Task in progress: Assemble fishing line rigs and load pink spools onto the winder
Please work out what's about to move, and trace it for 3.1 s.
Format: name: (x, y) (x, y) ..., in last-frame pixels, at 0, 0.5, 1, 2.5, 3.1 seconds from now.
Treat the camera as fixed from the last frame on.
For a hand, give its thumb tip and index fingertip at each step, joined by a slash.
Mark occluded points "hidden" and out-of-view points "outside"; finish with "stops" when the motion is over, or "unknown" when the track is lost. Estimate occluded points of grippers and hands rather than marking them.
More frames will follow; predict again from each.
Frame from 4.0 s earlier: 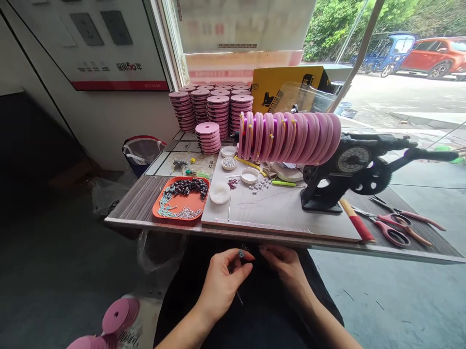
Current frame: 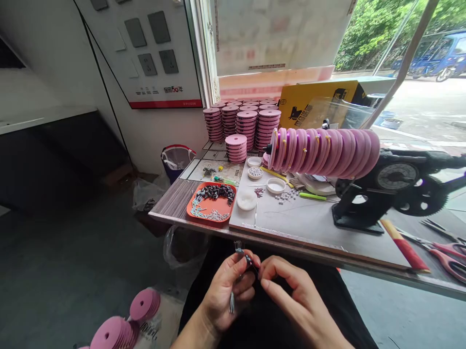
bundle of thin gray rig pins: (237, 264) (239, 263) (244, 266) (242, 260) (244, 255)
small black rig fitting: (250, 262) (253, 265) (262, 268) (261, 263) (267, 263)
left hand: (249, 261)/(253, 259) (252, 265)/(258, 265) (264, 272)/(265, 268) (261, 265)/(259, 265) (265, 264)/(264, 262)
right hand: (263, 277)/(272, 294) (262, 273)/(268, 289) (269, 267)/(264, 256) (281, 271)/(279, 257) (276, 265)/(274, 258)

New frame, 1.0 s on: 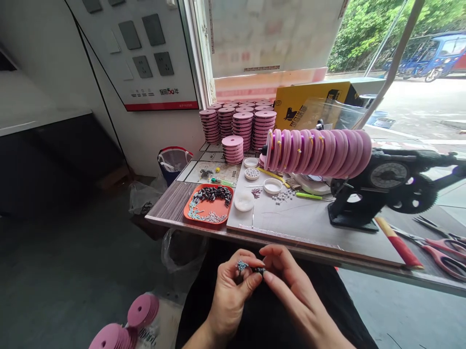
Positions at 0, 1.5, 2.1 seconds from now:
bundle of thin gray rig pins: (241, 269) (240, 262) (242, 257)
right hand: (267, 269)/(261, 258) (278, 272)/(277, 259) (273, 267)/(271, 260)

